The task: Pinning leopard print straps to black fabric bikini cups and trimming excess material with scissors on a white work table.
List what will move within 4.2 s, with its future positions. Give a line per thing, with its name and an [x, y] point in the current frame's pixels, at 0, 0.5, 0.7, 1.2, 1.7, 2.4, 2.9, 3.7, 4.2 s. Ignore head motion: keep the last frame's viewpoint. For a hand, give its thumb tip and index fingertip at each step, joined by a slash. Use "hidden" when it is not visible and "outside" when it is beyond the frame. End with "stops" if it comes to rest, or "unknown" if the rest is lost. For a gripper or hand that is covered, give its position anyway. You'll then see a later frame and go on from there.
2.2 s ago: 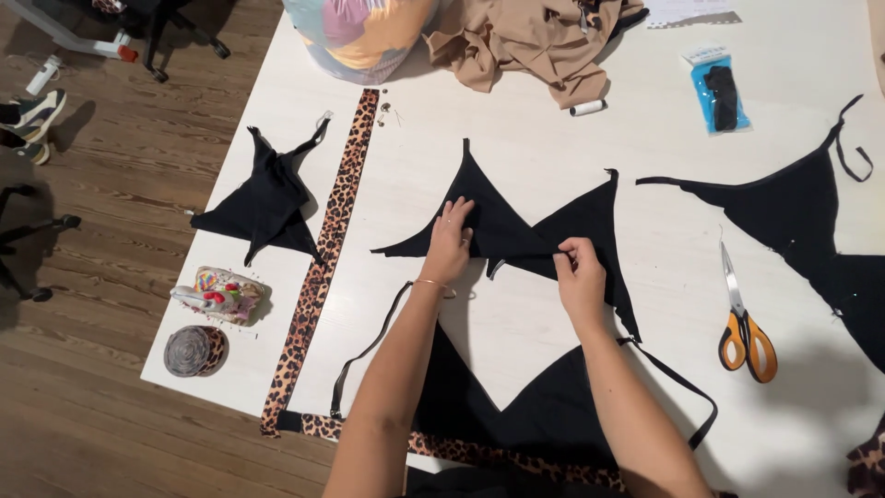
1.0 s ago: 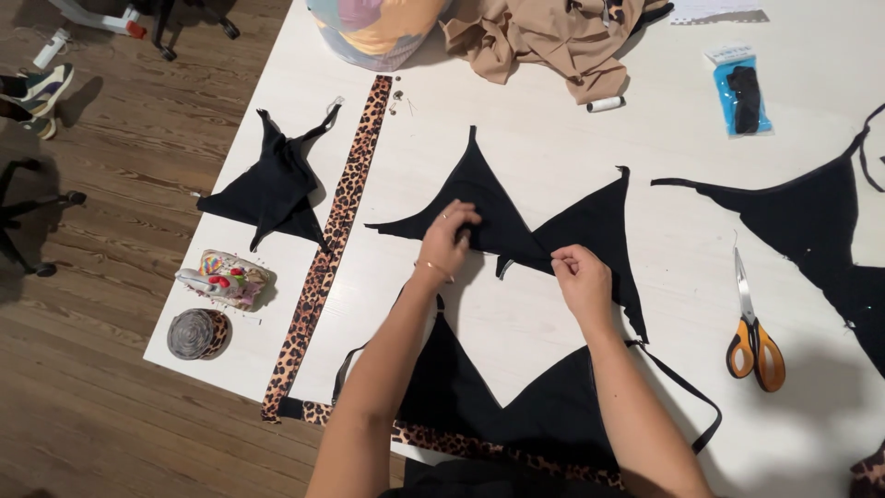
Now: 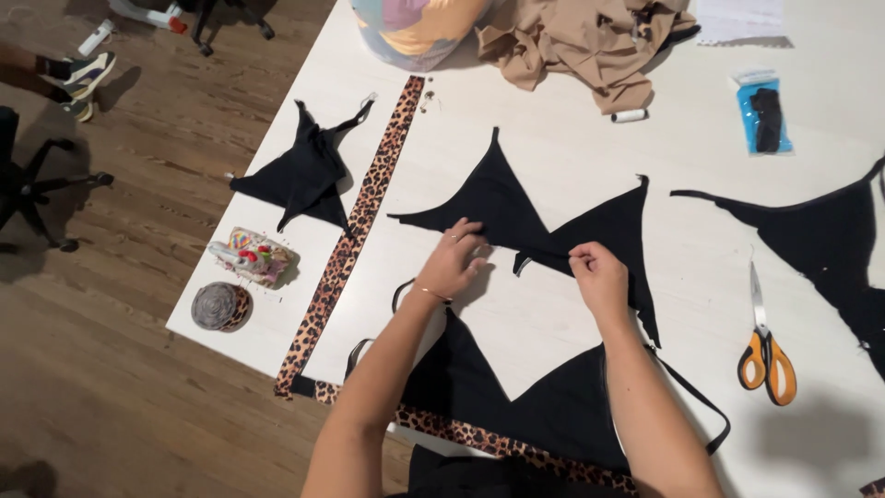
black triangular bikini cup: [611, 232] [611, 232] [611, 232] [607, 240] [598, 247] [595, 251] [600, 249] [607, 256] [620, 256]
left hand: [486, 260]/[486, 247] [481, 262]/[480, 257] [468, 260]/[468, 257] [527, 268]/[524, 262] [514, 267]/[507, 263] [502, 290]/[507, 283] [503, 290]/[507, 278] [523, 313]/[519, 281] [527, 309]/[529, 281]
right hand: [573, 261]/[570, 254] [572, 266]/[567, 259] [569, 263]/[569, 256] [608, 274]/[605, 266] [608, 278]/[608, 270] [580, 287]/[594, 285] [572, 296]/[562, 288] [574, 308]/[557, 301] [576, 286]/[575, 278]

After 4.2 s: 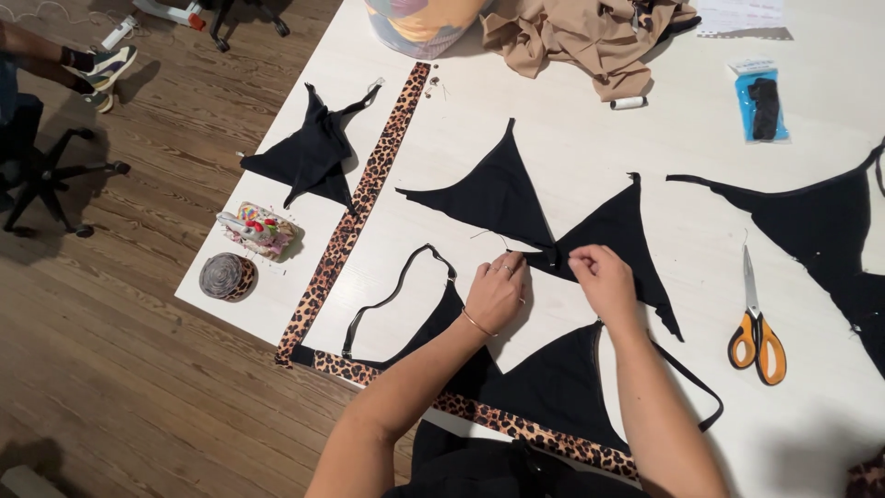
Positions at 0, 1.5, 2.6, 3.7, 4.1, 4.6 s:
black triangular bikini cup: [498, 192] [499, 199] [512, 207] [515, 205] [521, 208] [523, 204]
right hand: [570, 263]/[569, 256] [564, 260]/[559, 252] [574, 270]/[565, 264] [557, 206]/[560, 200] [551, 215]/[557, 205] [550, 218]/[565, 199]

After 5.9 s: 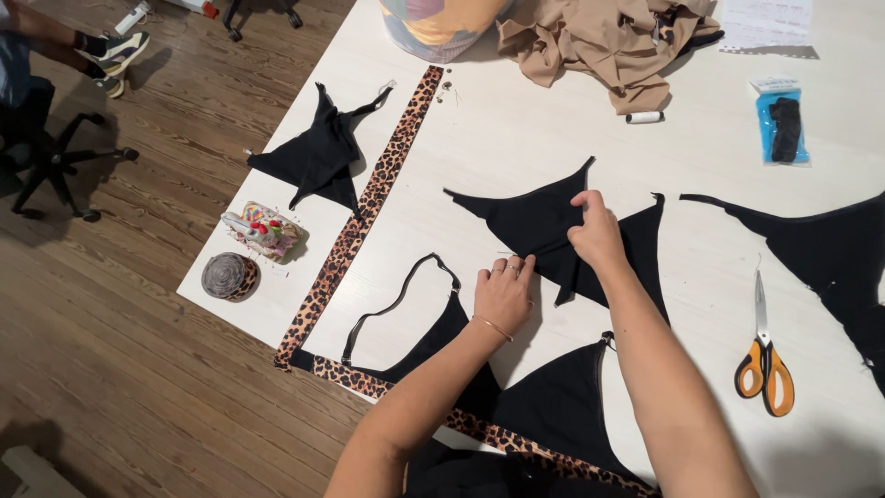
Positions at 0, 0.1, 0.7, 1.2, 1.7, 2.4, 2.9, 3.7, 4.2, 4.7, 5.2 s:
black triangular bikini cup: [543, 220] [543, 220] [529, 213] [529, 213] [532, 214] [530, 214] [530, 211] [522, 210] [522, 210] [530, 216] [528, 215]
left hand: [524, 295]/[531, 258] [524, 294]/[531, 258] [525, 298]/[531, 257] [525, 298]/[529, 255] [523, 297]/[531, 258] [534, 303]/[536, 270] [531, 300]/[528, 265] [475, 251]/[490, 227] [518, 263]/[530, 250] [524, 277]/[535, 263] [524, 276]/[539, 262]
right hand: [577, 235]/[575, 204] [578, 234]/[573, 202] [566, 240]/[548, 210] [553, 248]/[543, 243] [547, 254]/[533, 246] [534, 253]/[533, 245] [527, 256]/[526, 250] [527, 257]/[528, 252] [537, 256]/[528, 250] [578, 256]/[587, 239] [560, 290]/[571, 288]

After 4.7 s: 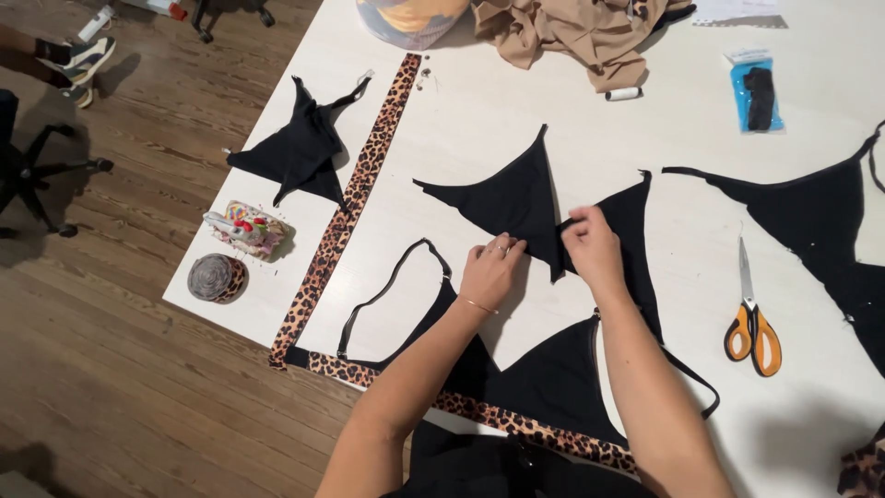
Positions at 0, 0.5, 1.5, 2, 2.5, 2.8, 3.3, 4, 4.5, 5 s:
left hand: [514, 258]/[524, 244] [513, 257]/[527, 243] [512, 258]/[526, 245] [511, 258]/[526, 245] [512, 259]/[526, 245] [514, 259]/[527, 245] [513, 258]/[530, 241] [519, 276]/[539, 248] [528, 282]/[544, 255] [532, 282]/[547, 253]
right hand: [565, 233]/[573, 216] [549, 268]/[560, 266] [587, 256]/[587, 248] [585, 261]/[577, 256] [567, 256]/[575, 266] [566, 260]/[576, 253] [568, 255]/[570, 258] [568, 255]/[572, 265] [580, 257]/[578, 264] [572, 265]/[583, 273]

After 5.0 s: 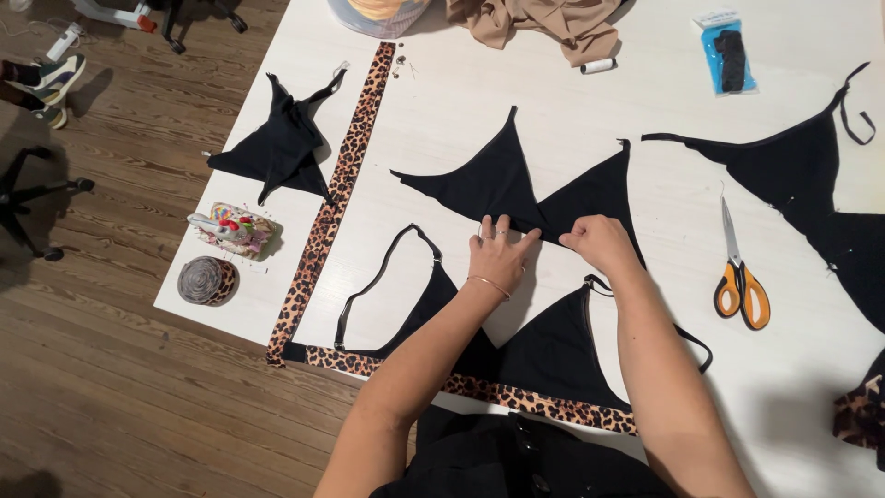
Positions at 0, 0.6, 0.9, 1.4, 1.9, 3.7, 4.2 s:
left hand: [524, 262]/[537, 231] [536, 269]/[538, 233] [535, 271]/[536, 234] [537, 273]/[536, 236] [536, 273]/[536, 236] [391, 299]/[386, 271] [245, 292]/[236, 270]
right hand: [563, 241]/[574, 248] [569, 238]/[560, 237] [572, 240]/[548, 232] [574, 241]/[536, 216] [572, 245]/[533, 204] outside [257, 205]/[256, 197]

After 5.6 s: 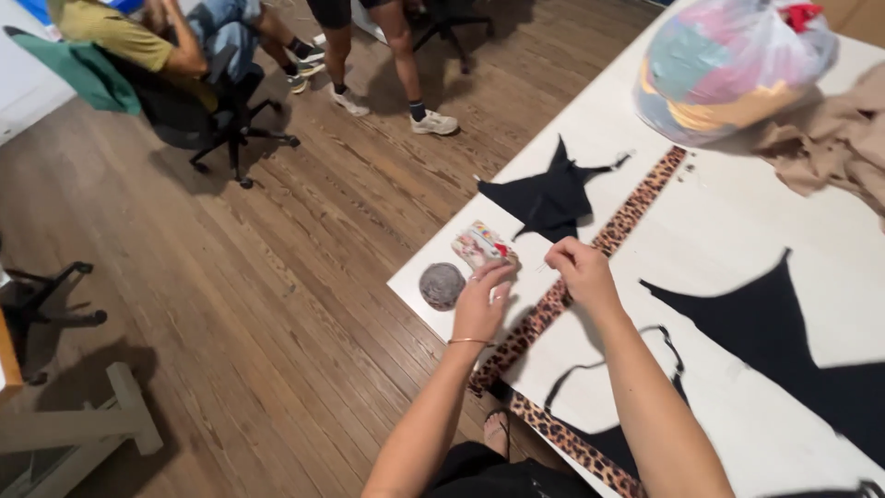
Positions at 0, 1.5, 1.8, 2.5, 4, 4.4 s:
small sewing pin: hidden [788, 368] [773, 364] [766, 374] [769, 361] [769, 366]
left hand: [506, 285]/[516, 265] outside [760, 422]/[760, 391] [751, 412]/[749, 375] [787, 365]/[759, 383] [742, 364]/[735, 371]
right hand: [550, 254]/[548, 258] [803, 364]/[798, 360] [784, 360]/[776, 357] [776, 361]/[772, 361] [778, 358]/[775, 362] [780, 359]/[779, 362]

